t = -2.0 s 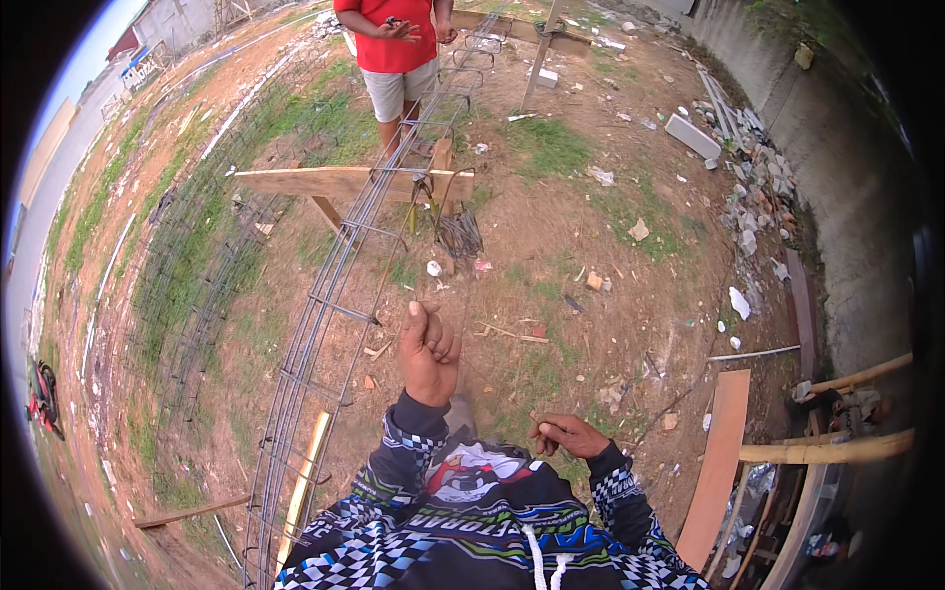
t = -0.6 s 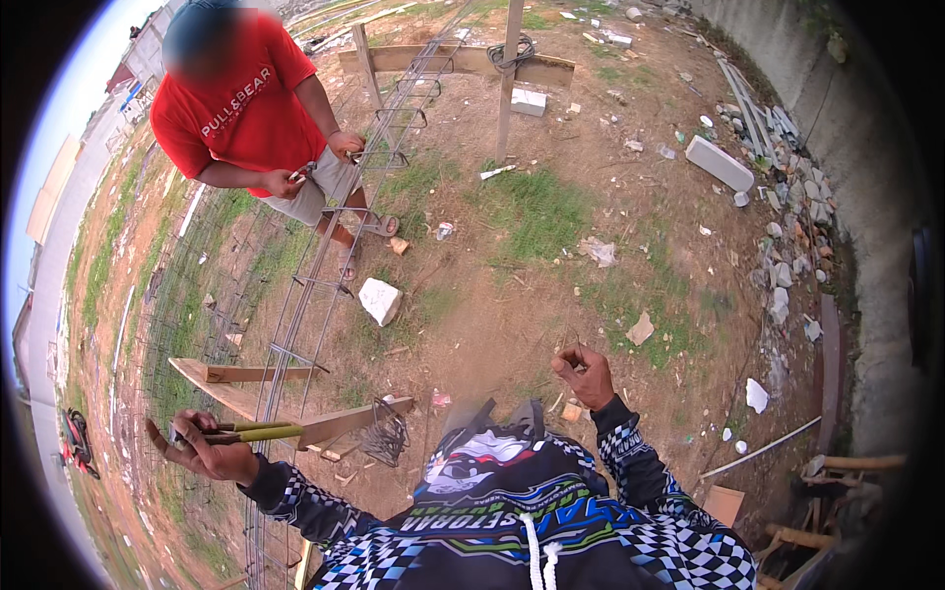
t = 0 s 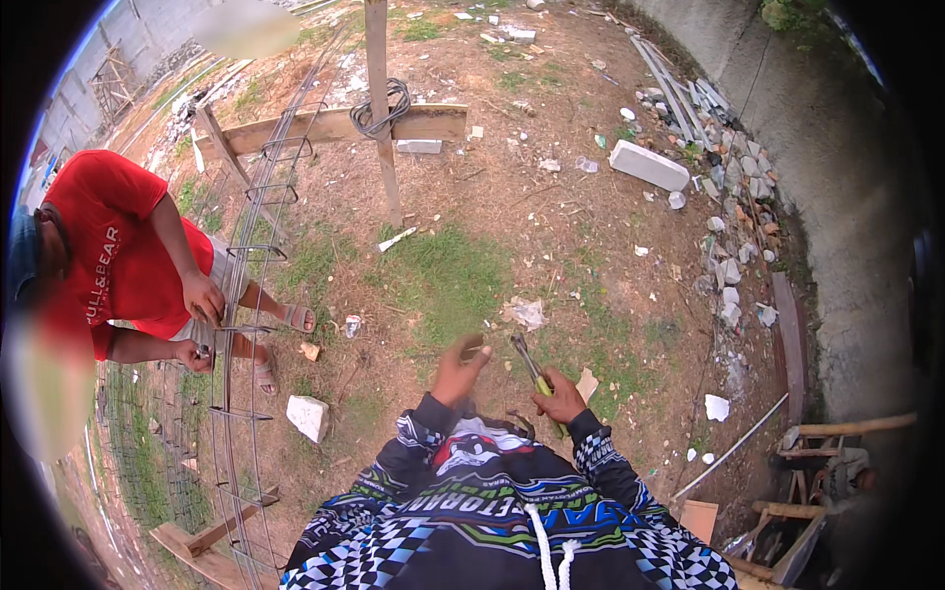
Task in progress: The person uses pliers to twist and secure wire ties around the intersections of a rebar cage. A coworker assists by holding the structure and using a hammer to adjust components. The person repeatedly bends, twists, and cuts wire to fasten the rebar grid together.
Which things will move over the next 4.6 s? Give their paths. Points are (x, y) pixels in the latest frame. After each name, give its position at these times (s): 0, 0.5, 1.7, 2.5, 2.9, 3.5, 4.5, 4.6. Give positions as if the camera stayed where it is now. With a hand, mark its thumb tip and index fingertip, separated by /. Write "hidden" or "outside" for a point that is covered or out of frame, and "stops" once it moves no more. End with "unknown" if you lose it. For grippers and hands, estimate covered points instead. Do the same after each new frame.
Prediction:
pliers with yellow-green handles: (536, 375) (580, 215) (458, 59) (348, 110) (346, 100) stops
thin piece of tie wire: hidden hidden (429, 59) (385, 54) (354, 47) hidden (343, 69) (350, 76)
left hand: (486, 356)/(477, 342) (593, 220)/(586, 220) (430, 55)/(428, 60) (390, 50)/(389, 55) (365, 50)/(366, 52) (377, 44)/(374, 48) (338, 65)/(340, 68) (340, 72)/(342, 76)
right hand: (532, 397)/(540, 382) (577, 252)/(582, 245) (454, 61)/(453, 65) (352, 109)/(345, 116) (345, 36)/(341, 47) (369, 29)/(368, 35) (349, 66)/(350, 73) (353, 75)/(355, 80)

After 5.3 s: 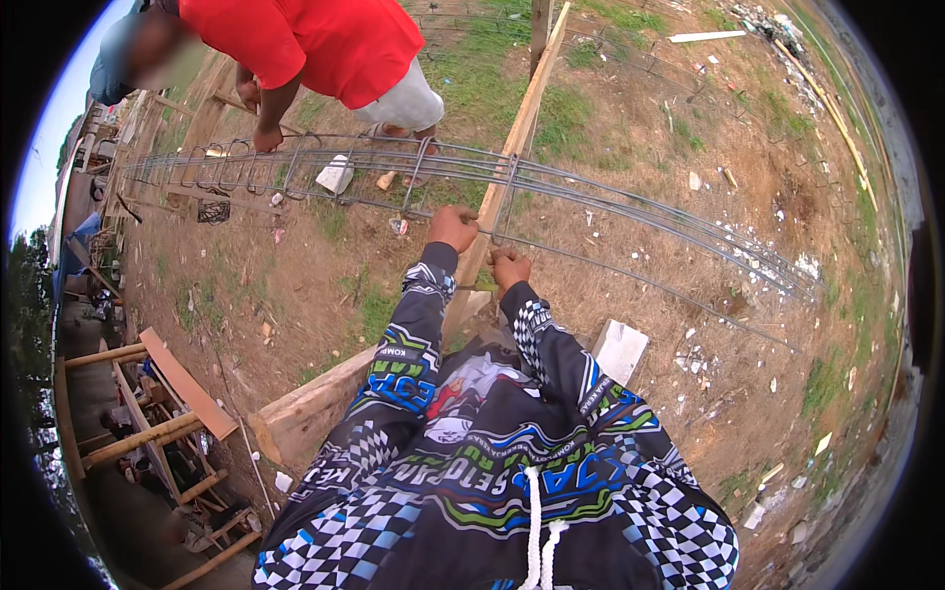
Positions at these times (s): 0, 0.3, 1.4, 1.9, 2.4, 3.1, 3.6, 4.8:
thin piece of tie wire: (486, 236) (493, 234) (495, 235) (498, 238) (499, 238) (496, 232) (504, 240) (510, 239)
left hand: (477, 221)/(473, 214) (485, 222)/(482, 219) (500, 221)/(478, 210) unknown
right hand: (493, 251)/(491, 254) (495, 245)/(492, 248) (497, 242)/(495, 242) (499, 243)/(497, 243) (499, 242)/(496, 242) (497, 239)/(491, 238) (507, 253)/(505, 255) (517, 261)/(518, 244)

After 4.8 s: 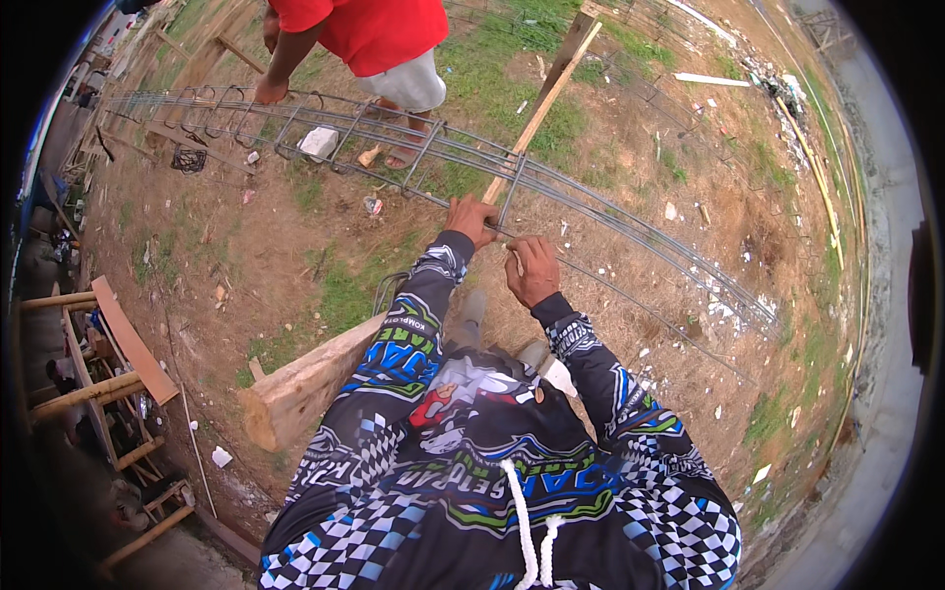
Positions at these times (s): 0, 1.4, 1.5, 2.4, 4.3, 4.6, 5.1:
pliers with yellow-green handles: hidden hidden hidden (457, 279) (537, 263) (536, 260) (550, 262)
left hand: (498, 240)/(490, 225) (494, 239)/(494, 226) (495, 239)/(494, 227) (486, 228)/(488, 223) (507, 244)/(510, 234) stops
right hand: (509, 259)/(513, 242) (526, 241)/(533, 241) (509, 262)/(515, 265) (453, 285)/(450, 268) (553, 292)/(554, 265) (548, 287)/(560, 271) (550, 287)/(567, 280)

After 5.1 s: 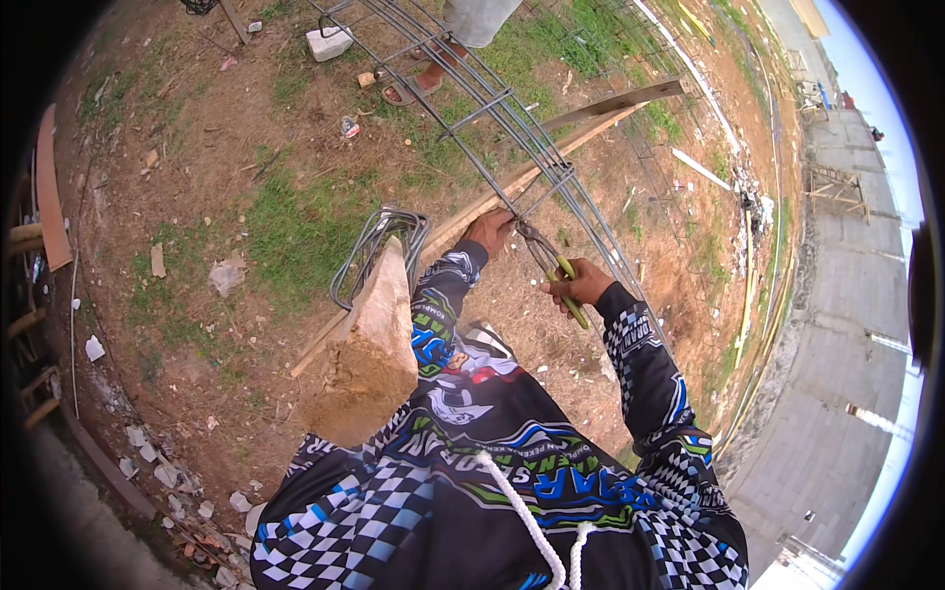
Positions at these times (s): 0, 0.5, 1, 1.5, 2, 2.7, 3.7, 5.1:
pliers with yellow-green handles: (551, 265) (555, 256) (538, 275) (552, 266) (534, 265) (518, 270) (487, 265) (480, 244)
left hand: (508, 226)/(513, 218) (507, 228)/(514, 218) (508, 232)/(516, 222) (506, 226)/(514, 218) (503, 226)/(510, 217) (514, 214)/(533, 240) (518, 242)/(507, 256) (493, 241)/(473, 245)
right hand: (544, 288)/(557, 287) (573, 284)/(577, 251) (553, 279)/(538, 288) (553, 294)/(557, 287) (537, 290)/(543, 292) (499, 298)/(500, 296) (452, 284)/(461, 279) (444, 278)/(449, 279)

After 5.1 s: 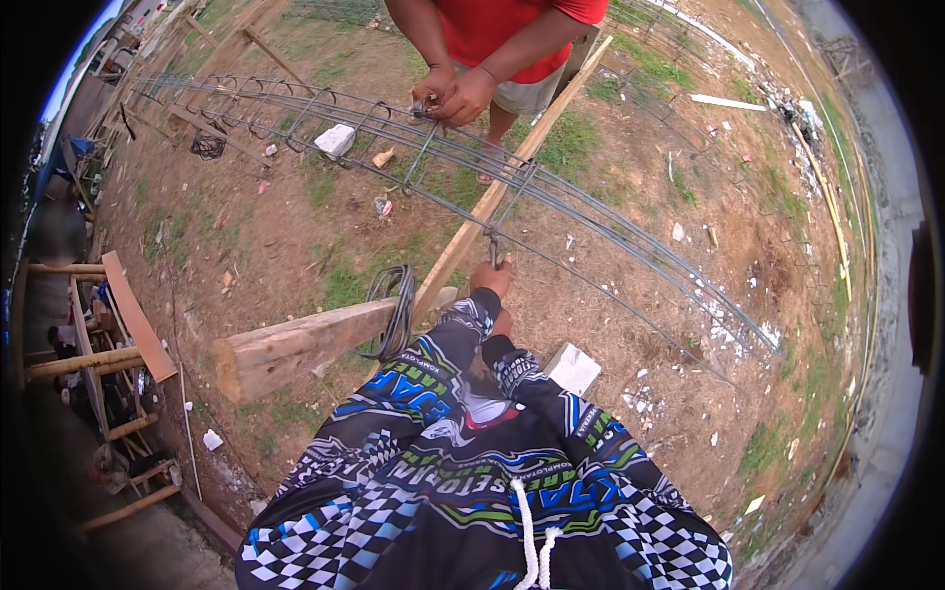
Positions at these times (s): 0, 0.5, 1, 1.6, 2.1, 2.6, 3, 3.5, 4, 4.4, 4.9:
pliers with yellow-green handles: (496, 268) (501, 270) (509, 284) (602, 316) (559, 302) (449, 242) (453, 266) stops
thin piece of tie wire: hidden hidden hidden (538, 274) (457, 297) hidden hidden hidden hidden hidden hidden
left hand: (508, 261)/(494, 272) (512, 252)/(497, 261) (489, 253)/(501, 258) (540, 269)/(544, 275) (454, 298)/(458, 293) (425, 340)/(429, 333) (436, 328)/(442, 325) (466, 317)/(472, 322) (485, 326)/(484, 330) (351, 363)/(355, 367) (363, 296)/(370, 303)
right hand: (473, 310)/(483, 309) (484, 306)/(488, 305) (513, 297)/(504, 300) (576, 357)/(600, 312) (549, 316)/(550, 306) (434, 248)/(443, 234) (534, 208)/(544, 201) (539, 170)/(535, 155) (541, 162)/(538, 160) (426, 288)/(433, 299) (408, 281)/(422, 297)

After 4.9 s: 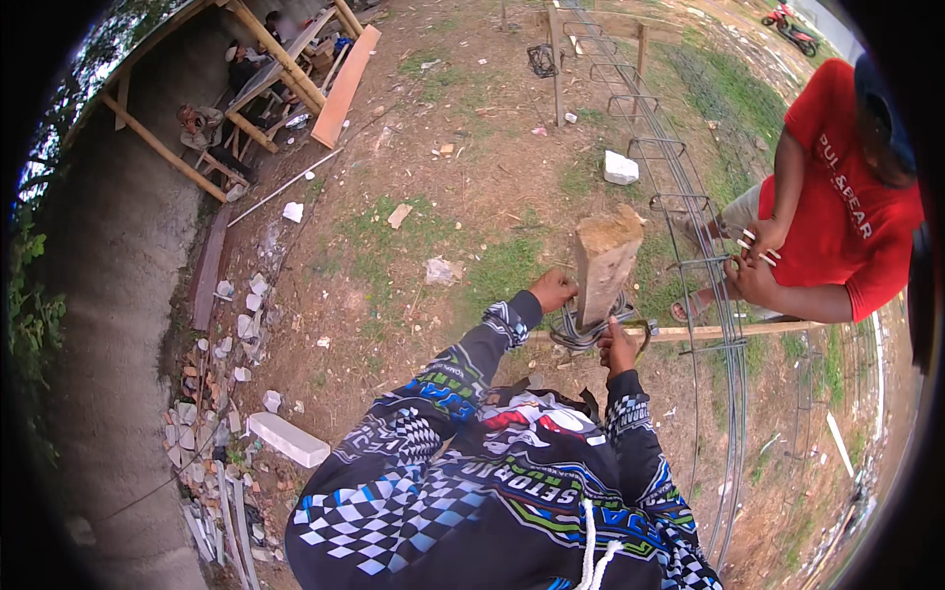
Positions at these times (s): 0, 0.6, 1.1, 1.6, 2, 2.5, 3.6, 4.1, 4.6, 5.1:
thin piece of tie wire: hidden hidden hidden hidden hidden hidden hidden (590, 401) (577, 372) (526, 377)
small bunch of rectangular steel stirrups: (594, 324) (608, 268) (672, 396) (703, 559) outside outside outside (685, 563) (715, 428) (715, 414)
left hand: (575, 287)/(570, 296) (555, 273)/(576, 280) (634, 392)/(642, 384) (687, 517)/(674, 507) (663, 460)/(647, 456) (628, 431)/(610, 428) (621, 434)/(608, 430) (618, 436)/(608, 430) (573, 415)/(561, 415) (528, 398)/(520, 400)
right hand: (613, 316)/(604, 334) (644, 323)/(628, 311) (663, 457)/(666, 437) (688, 568)/(688, 553) outside outside outside (683, 562)/(681, 558) (711, 425)/(708, 424) (714, 411)/(713, 415)

